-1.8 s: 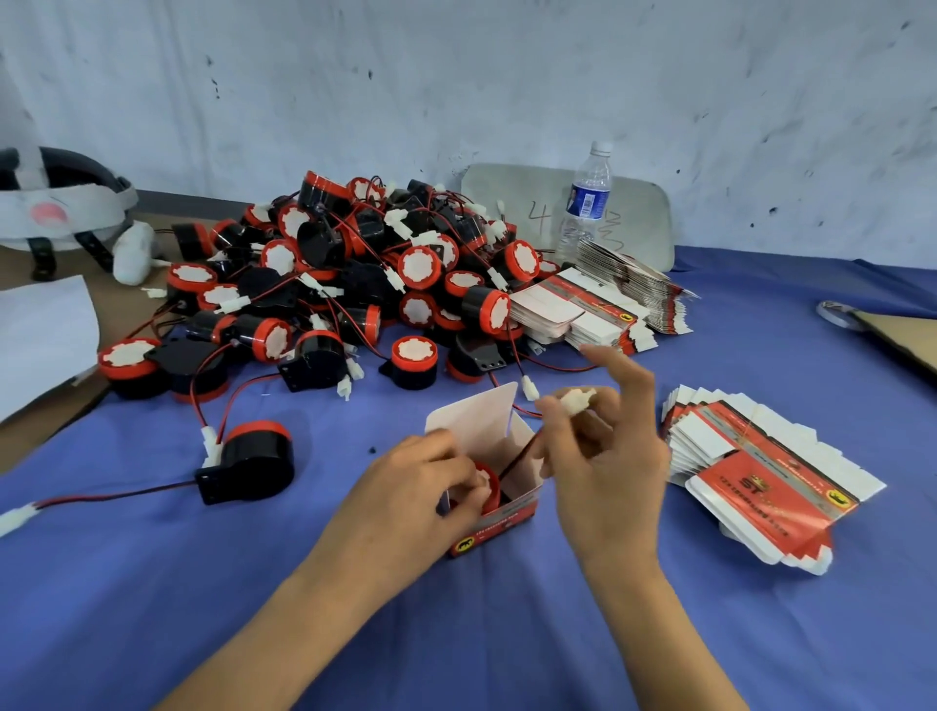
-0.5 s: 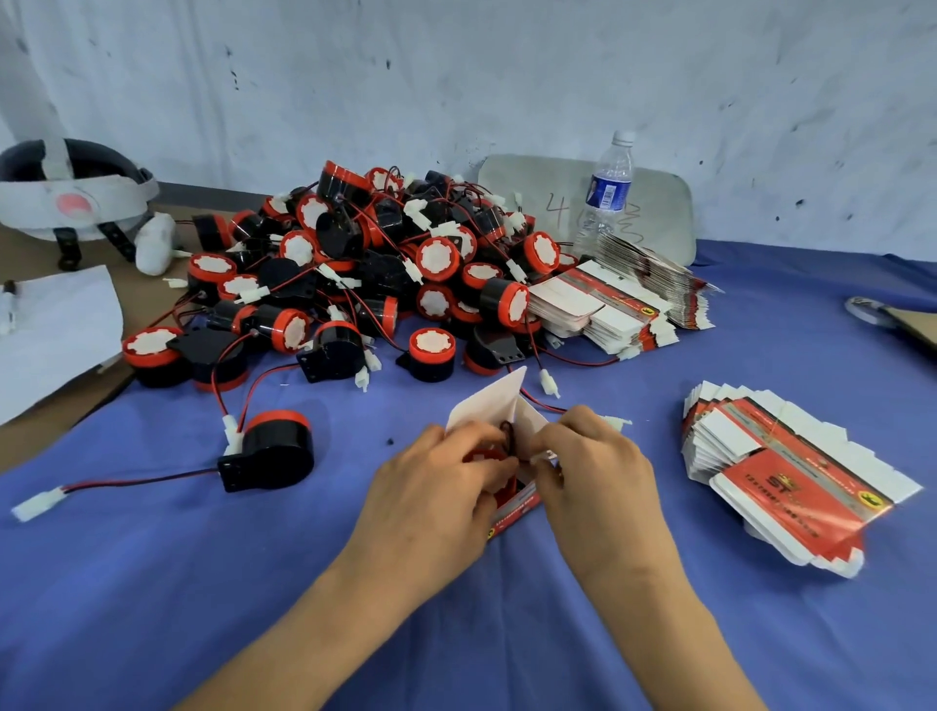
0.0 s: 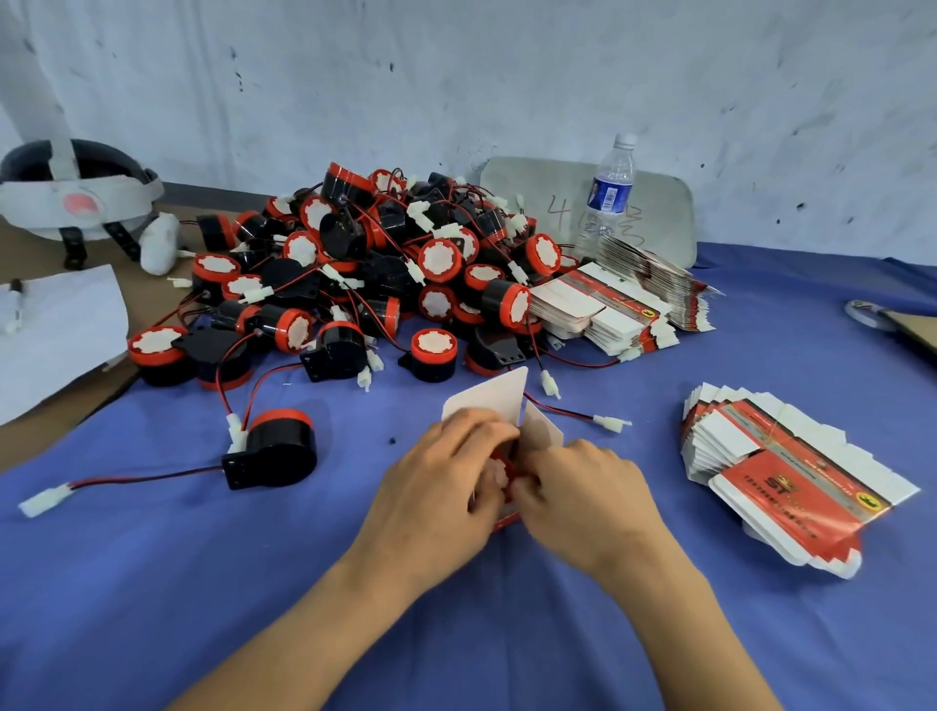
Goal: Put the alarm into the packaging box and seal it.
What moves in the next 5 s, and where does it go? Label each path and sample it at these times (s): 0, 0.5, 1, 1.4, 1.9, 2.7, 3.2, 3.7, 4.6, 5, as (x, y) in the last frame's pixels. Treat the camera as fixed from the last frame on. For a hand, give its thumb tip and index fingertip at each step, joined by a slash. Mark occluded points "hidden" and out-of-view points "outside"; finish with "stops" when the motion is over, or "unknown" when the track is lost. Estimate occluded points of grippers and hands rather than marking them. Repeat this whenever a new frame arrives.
red and black alarm: (498, 475) (496, 465) (496, 465) (485, 470) (478, 464) hidden hidden hidden hidden hidden
red packaging box: (507, 484) (510, 478) (506, 480) (503, 476) (498, 479) (479, 479) (475, 471) (492, 459) (513, 463) (515, 465)
left hand: (492, 473)/(519, 438) (496, 450)/(500, 375) (484, 451)/(519, 408) (517, 450)/(513, 442) (505, 457)/(500, 415) (473, 456)/(491, 452) (467, 452)/(487, 438) (471, 470)/(491, 451) (497, 485)/(503, 427) (496, 474)/(515, 438)
right hand: (521, 456)/(534, 480) (550, 418)/(536, 395) (523, 417)/(511, 413) (517, 431)/(499, 401) (515, 431)/(494, 422) (505, 458)/(479, 431) (469, 472)/(469, 427) (496, 463)/(480, 433) (526, 435)/(500, 422) (518, 436)/(495, 421)

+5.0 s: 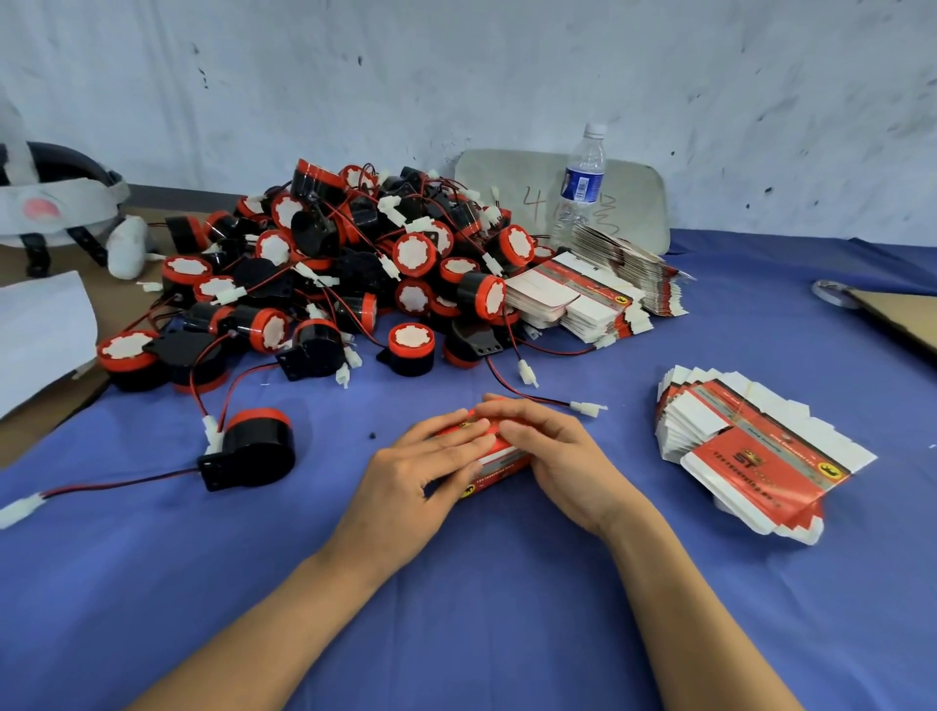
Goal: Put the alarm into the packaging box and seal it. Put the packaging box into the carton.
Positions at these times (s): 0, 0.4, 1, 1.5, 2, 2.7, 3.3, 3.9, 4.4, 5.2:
red packaging box: (492, 453) (492, 448) (477, 447) (475, 437) (462, 440) (487, 433) (489, 433) (496, 454) (503, 474) hidden
left hand: (474, 462)/(491, 427) (481, 458)/(493, 422) (473, 449)/(484, 402) (485, 470)/(469, 422) (484, 471)/(466, 417) (479, 467)/(464, 418) (472, 452)/(474, 447) (480, 446)/(480, 377) (438, 463)/(465, 407) (449, 464)/(484, 462)
right hand: (495, 424)/(472, 410) (494, 431)/(469, 405) (481, 435)/(466, 409) (495, 438)/(448, 442) (472, 451)/(447, 445) (492, 484)/(446, 442) (499, 465)/(482, 424) (475, 457)/(488, 381) (475, 506)/(507, 434) outside

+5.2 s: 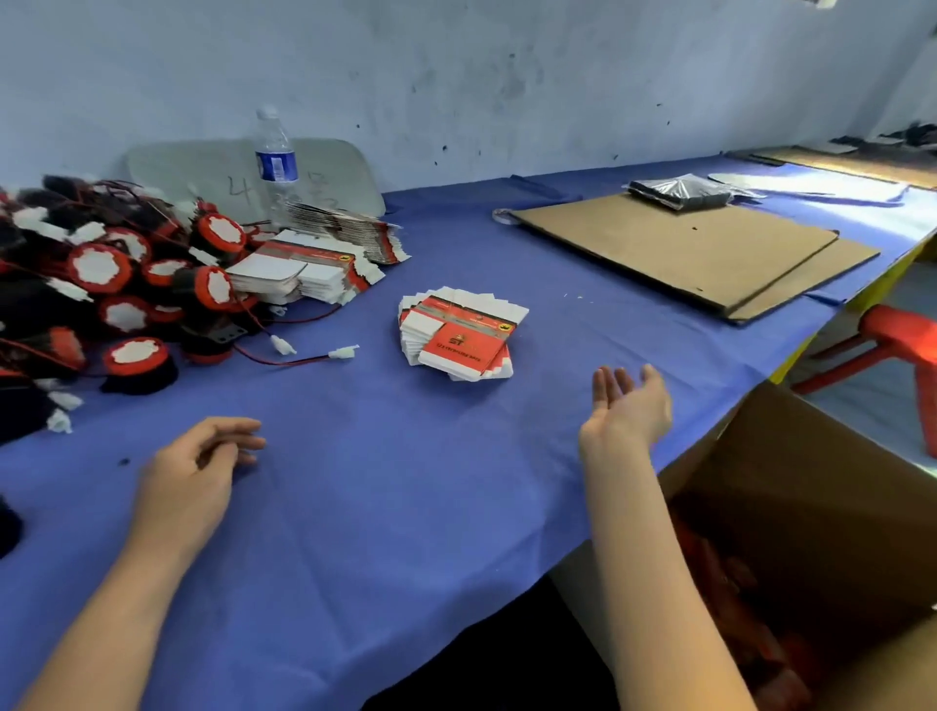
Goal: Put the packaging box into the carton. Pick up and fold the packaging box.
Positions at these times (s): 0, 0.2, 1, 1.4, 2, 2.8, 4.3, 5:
red packaging box: (468, 334) (468, 334) (463, 334) (461, 332) (468, 329) (476, 325) (499, 328) (516, 314)
left hand: (225, 447)/(257, 429) (221, 445)/(253, 430) (225, 447)/(260, 431) (238, 443)/(273, 424) (471, 348)/(457, 306) (486, 344)/(472, 326) (446, 336)/(456, 295) (466, 316)/(473, 319)
right hand: (639, 372)/(636, 370) (512, 323)/(529, 332) (505, 328)/(511, 313) (506, 335)/(514, 312) (493, 330)/(504, 311) (504, 323)/(492, 331) (514, 318)/(513, 318) (520, 330)/(523, 320)

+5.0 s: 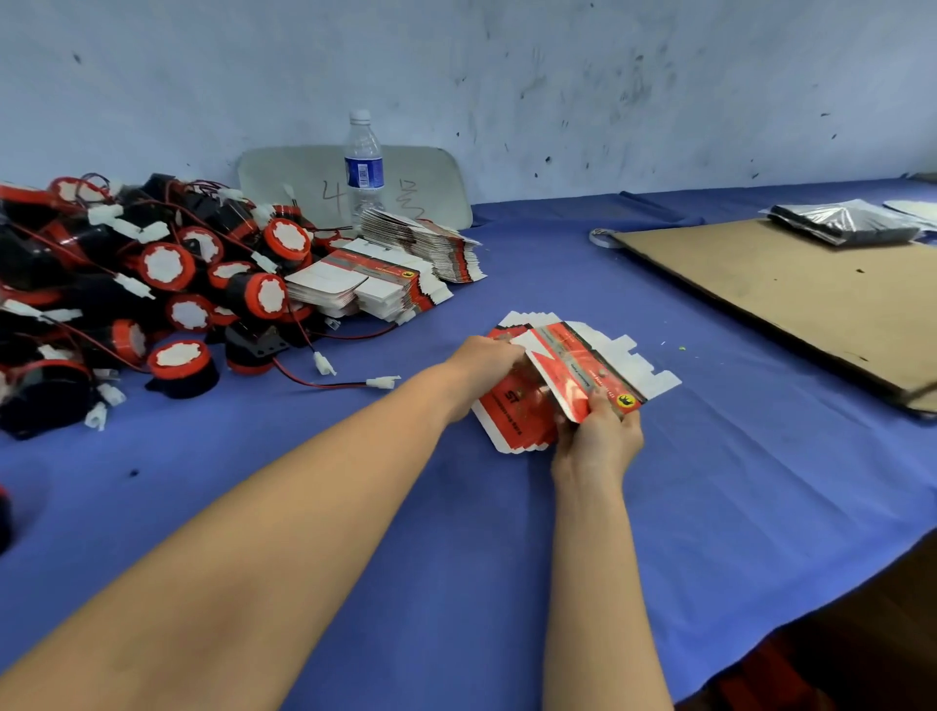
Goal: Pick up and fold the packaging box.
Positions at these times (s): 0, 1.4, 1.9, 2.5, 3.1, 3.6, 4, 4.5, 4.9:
red packaging box: (589, 369) (234, 446) (216, 451) (253, 444) (261, 435) (254, 411) (249, 418) (243, 427) (231, 432)
left hand: (527, 360)/(535, 364) (148, 399)/(243, 389) (158, 423)/(263, 404) (225, 399)/(152, 348) (275, 428)/(217, 358) (298, 462)/(164, 343) unknown
right hand: (592, 387)/(598, 376) (252, 402)/(271, 348) (199, 439)/(245, 347) (265, 432)/(250, 406) (276, 377)/(243, 396) (269, 345)/(282, 291) unknown

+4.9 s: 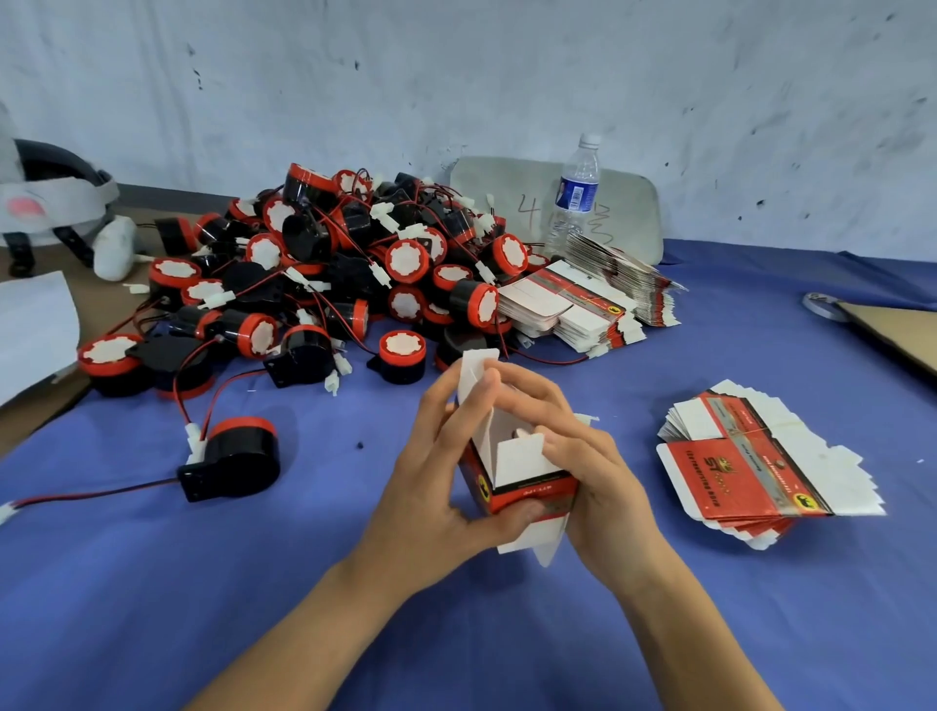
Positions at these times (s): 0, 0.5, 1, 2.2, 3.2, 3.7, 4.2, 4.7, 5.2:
red packaging box: (517, 462) (504, 456) (516, 462) (527, 451) (509, 416) (517, 421) (511, 423) (491, 431) (495, 443)
left hand: (542, 486)/(491, 357) (549, 502)/(462, 343) (546, 505)/(507, 400) (537, 462)/(505, 374) (490, 404)/(497, 395) (490, 435)/(512, 402) (505, 431)/(514, 411) (490, 436)/(491, 390) (502, 463)/(511, 400)
right hand: (533, 432)/(477, 383) (522, 421)/(487, 434) (516, 436)/(498, 408) (556, 425)/(561, 374) (532, 412)/(498, 399) (539, 420)/(493, 389) (541, 428)/(492, 395) (526, 429)/(471, 402) (538, 433)/(481, 409)

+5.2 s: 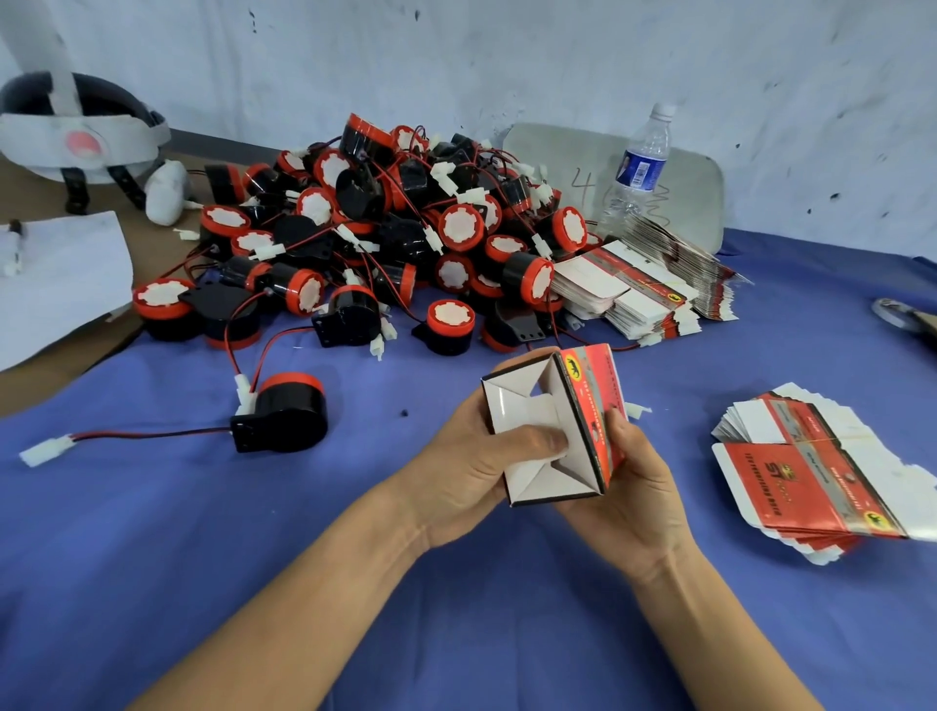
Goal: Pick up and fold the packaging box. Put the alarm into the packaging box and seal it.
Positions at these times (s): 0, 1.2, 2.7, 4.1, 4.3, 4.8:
red packaging box: (556, 425) (631, 380) (526, 422) (539, 440) (544, 446) (553, 445)
red and black alarm: (287, 413) (287, 413) (589, 493) (619, 455) (614, 451) (619, 390)
left hand: (563, 447)/(572, 381) (525, 359)/(486, 317) (620, 505)/(661, 418) (536, 451)/(553, 348) (556, 489)/(549, 344) (576, 499)/(526, 335)
right hand: (615, 420)/(542, 388) (600, 396)/(606, 396) (603, 418)/(550, 355) (636, 407)/(648, 378) (583, 466)/(595, 399) (615, 427)/(635, 342)

